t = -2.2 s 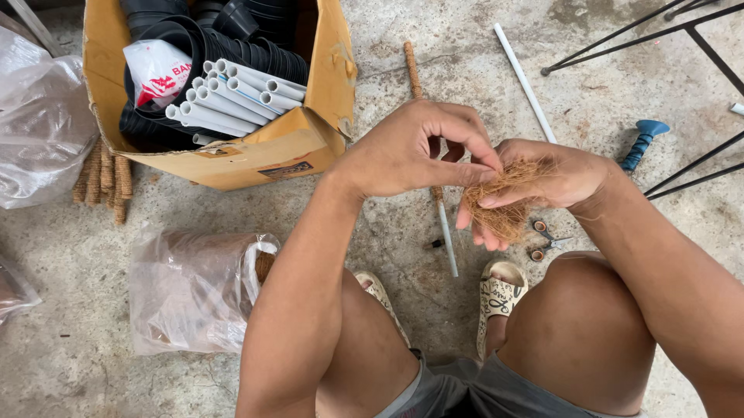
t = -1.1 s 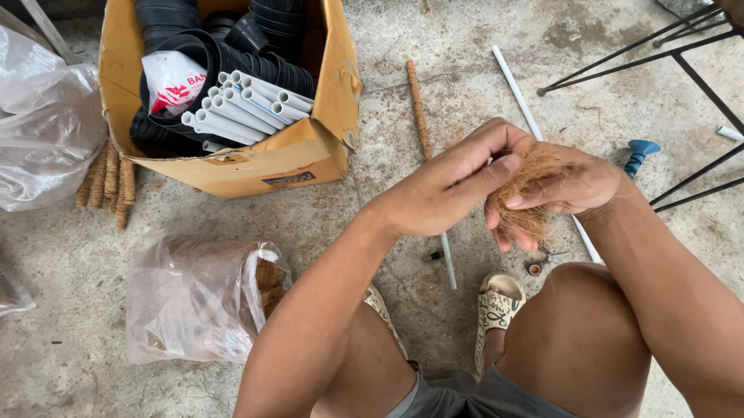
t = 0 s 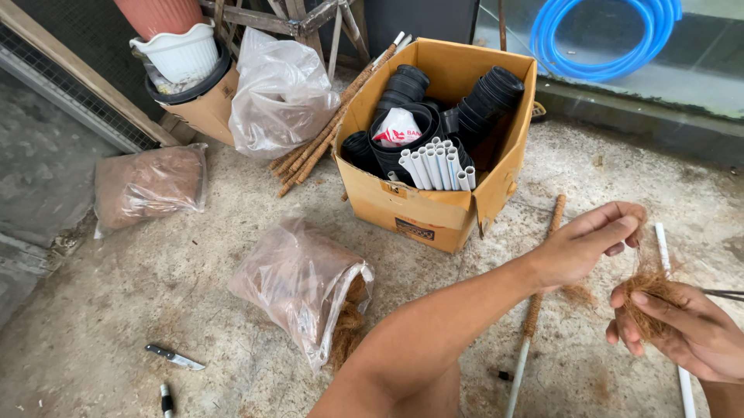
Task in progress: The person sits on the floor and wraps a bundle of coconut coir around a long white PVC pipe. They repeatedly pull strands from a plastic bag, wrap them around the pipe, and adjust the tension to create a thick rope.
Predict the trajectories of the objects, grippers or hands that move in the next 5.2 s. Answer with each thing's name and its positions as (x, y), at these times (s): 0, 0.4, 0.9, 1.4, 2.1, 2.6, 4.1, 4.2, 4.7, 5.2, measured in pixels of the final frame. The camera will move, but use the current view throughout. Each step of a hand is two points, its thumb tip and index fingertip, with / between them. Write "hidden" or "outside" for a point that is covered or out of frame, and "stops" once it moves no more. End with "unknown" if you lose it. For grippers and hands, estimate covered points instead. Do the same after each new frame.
clump of brown coconut coir: (651, 304) (650, 304) (631, 322) (644, 304) (680, 311) (679, 297) (668, 309) (651, 314) (656, 259) (669, 263)
left hand: (630, 222)/(649, 223) (612, 201)/(627, 200) (524, 150)/(536, 152) (660, 317)/(663, 265) (684, 317)/(711, 252) (682, 277)/(703, 275) (663, 287)/(677, 265) (663, 298)/(686, 305) (648, 245)/(657, 247) (663, 249)/(673, 244)
right hand: (645, 293)/(616, 300) (644, 299)/(617, 300) (622, 325)/(605, 334) (643, 307)/(614, 295) (670, 289)/(632, 287) (664, 294)/(636, 288) (660, 310)/(642, 306) (648, 318)/(633, 320) (709, 278)/(701, 258) (691, 257)/(686, 221)

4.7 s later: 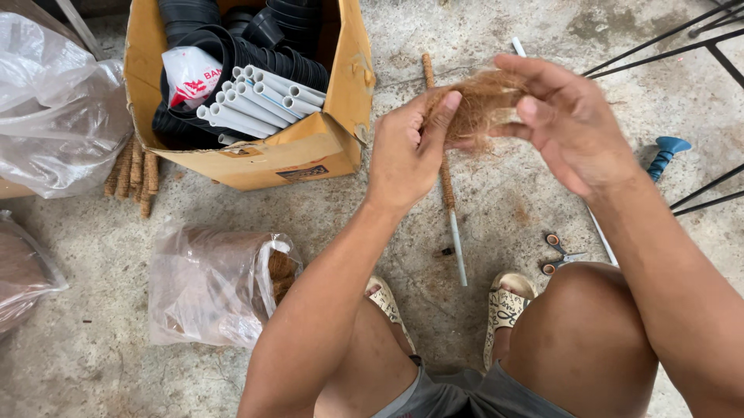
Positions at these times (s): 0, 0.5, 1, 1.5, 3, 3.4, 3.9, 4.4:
clump of brown coconut coir: (474, 109) (485, 109) (454, 116) (481, 107) (488, 150) (485, 138) (462, 130) (366, 146)
left hand: (459, 100)/(472, 94) (471, 99)/(482, 85) (454, 98)/(476, 93) (469, 99)/(481, 83) (503, 181)/(516, 104) (473, 128)/(457, 52) (457, 127)/(468, 113) (347, 119)/(348, 143)
right hand: (521, 105)/(510, 86) (498, 93)/(485, 52) (461, 141)/(466, 54) (565, 74)/(536, 18) (509, 119)/(479, 130) (494, 119)/(473, 109) (472, 122)/(459, 100) (543, 176)/(550, 170)

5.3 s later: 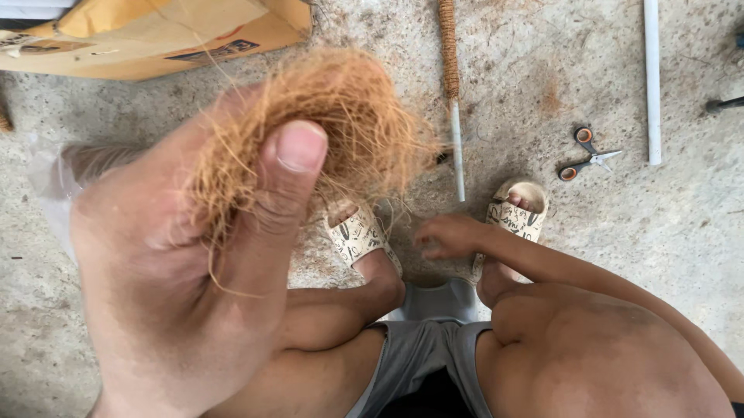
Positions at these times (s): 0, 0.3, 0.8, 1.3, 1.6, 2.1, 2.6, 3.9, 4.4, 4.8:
clump of brown coconut coir: (325, 125) (319, 126) (334, 145) (332, 114) (323, 109) (347, 43) (510, 81) outside outside hidden
coir-wrapped PVC pipe: (450, 64) (450, 64) (450, 64) (450, 64) (437, 43) outside hidden hidden hidden hidden
small spool of black thread: (442, 158) (454, 141) (479, 106) (484, 61) (449, 83) outside outside outside outside outside
left hand: (309, 131)/(323, 94) (313, 121)/(324, 80) (323, 139)/(340, 91) (317, 109)/(338, 106) (312, 91)/(339, 94) (335, 22)/(359, 1) (531, 75)/(577, 26) outside outside outside
right hand: (432, 257)/(419, 246) (442, 173)/(432, 154) (474, 113)/(471, 110) (464, 66)/(483, 67) (431, 92)/(450, 91) outside/(556, 21) unknown

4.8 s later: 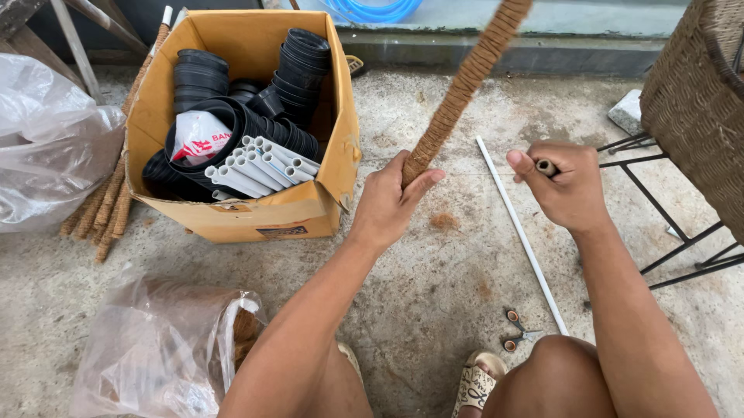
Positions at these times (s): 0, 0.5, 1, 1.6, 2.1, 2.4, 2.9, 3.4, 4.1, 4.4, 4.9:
clump of brown coconut coir: hidden hidden hidden (443, 214) (446, 207) (433, 196) (422, 178) (423, 203) (433, 193) (436, 202) (439, 185)
coir-wrapped PVC pipe: (451, 110) (473, 130) (446, 133) (495, 181) (497, 166) (489, 172) (470, 166) (466, 176) (486, 176) stops
small spool of black thread: (545, 167) (548, 172) (509, 192) (530, 169) (521, 167) (515, 169) (486, 179) (486, 180) (502, 180) (503, 180) (513, 180)
left hand: (443, 174)/(423, 179) (431, 180)/(409, 178) (439, 206)/(418, 205) (438, 204)/(454, 211) (445, 206)/(455, 202) (428, 191)/(441, 184) (418, 177)/(429, 168) (424, 184)/(443, 163) (439, 186)/(447, 153) (435, 194)/(454, 169) (442, 176)/(443, 152)
right hand: (513, 153)/(541, 186) (510, 163)/(530, 190) (469, 191)/(470, 190) (485, 169)/(476, 175) (477, 163)/(478, 183) (470, 170)/(468, 180) (447, 188)/(443, 181) (447, 193)/(442, 184) (459, 189)/(455, 178) (460, 190)/(458, 177) (463, 185)/(461, 176)

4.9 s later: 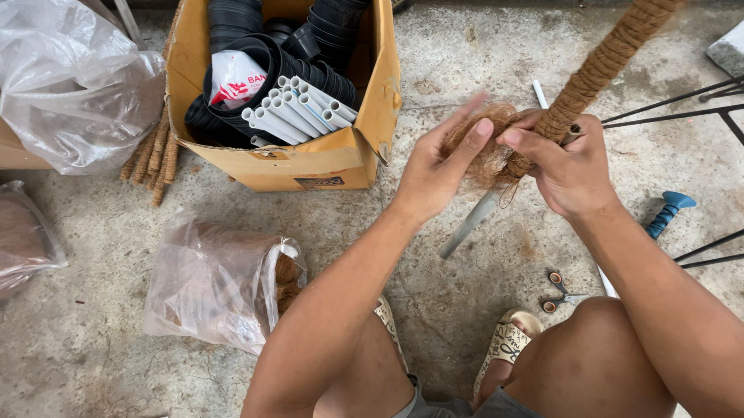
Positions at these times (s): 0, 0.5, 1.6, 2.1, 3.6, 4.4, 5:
clump of brown coconut coir: (484, 139) (464, 128) (490, 166) (495, 174) hidden hidden hidden
coir-wrapped PVC pipe: (556, 122) (564, 121) (551, 117) (560, 117) (499, 98) (490, 87) (544, 279)
small spool of black thread: (573, 132) (591, 126) (565, 134) (575, 133) (603, 148) (516, 251) (578, 123)
left hand: (488, 128)/(490, 101) (470, 127)/(478, 111) (478, 173)/(486, 182) (502, 155)/(501, 154) (474, 138)/(466, 122) (444, 127)/(432, 128) (482, 230)/(492, 223)
right hand: (511, 139)/(510, 129) (530, 112)/(533, 133) (517, 114)/(546, 159) (534, 110)/(549, 160) (561, 135)/(602, 173) (484, 244)/(525, 246) (547, 151)/(603, 146)

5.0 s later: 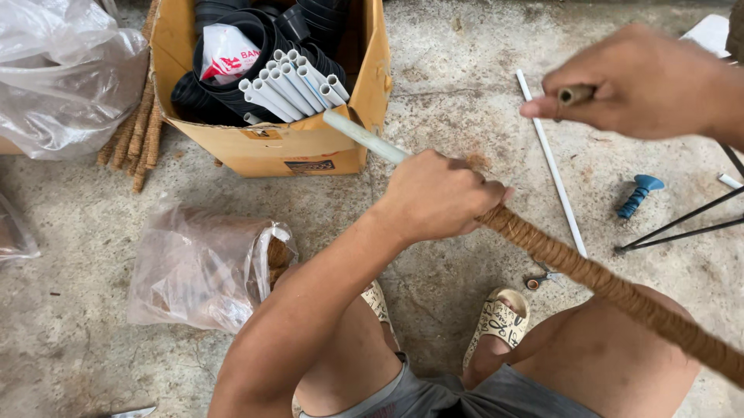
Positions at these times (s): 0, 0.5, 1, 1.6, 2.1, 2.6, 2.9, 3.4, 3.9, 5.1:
coir-wrapped PVC pipe: (541, 246) (498, 266) (449, 214) (550, 123) (303, 6) (366, 48) (508, 74) (555, 67) (547, 60) (551, 77)
small spool of black thread: (573, 94) (518, 190) (517, 140) (562, 127) (613, 113) (594, 201) (585, 90) (597, 57) (577, 57) (575, 86)
left hand: (481, 201)/(490, 194) (477, 178)/(446, 191) (380, 117)/(369, 121) (349, 90)/(351, 77) (348, 49)/(346, 90) (394, 71)/(399, 98) (494, 138)/(483, 148) (488, 134)/(484, 122) (482, 100)/(477, 101) (513, 152)/(479, 160)
right hand: (543, 122)/(596, 117) (481, 184)/(489, 210) (482, 134)/(481, 166) (502, 121)/(501, 143) (552, 111)/(560, 147) (539, 189)/(566, 210) (531, 95)/(522, 93) (537, 46)/(532, 69) (519, 46)/(516, 71) (511, 82)/(514, 93)

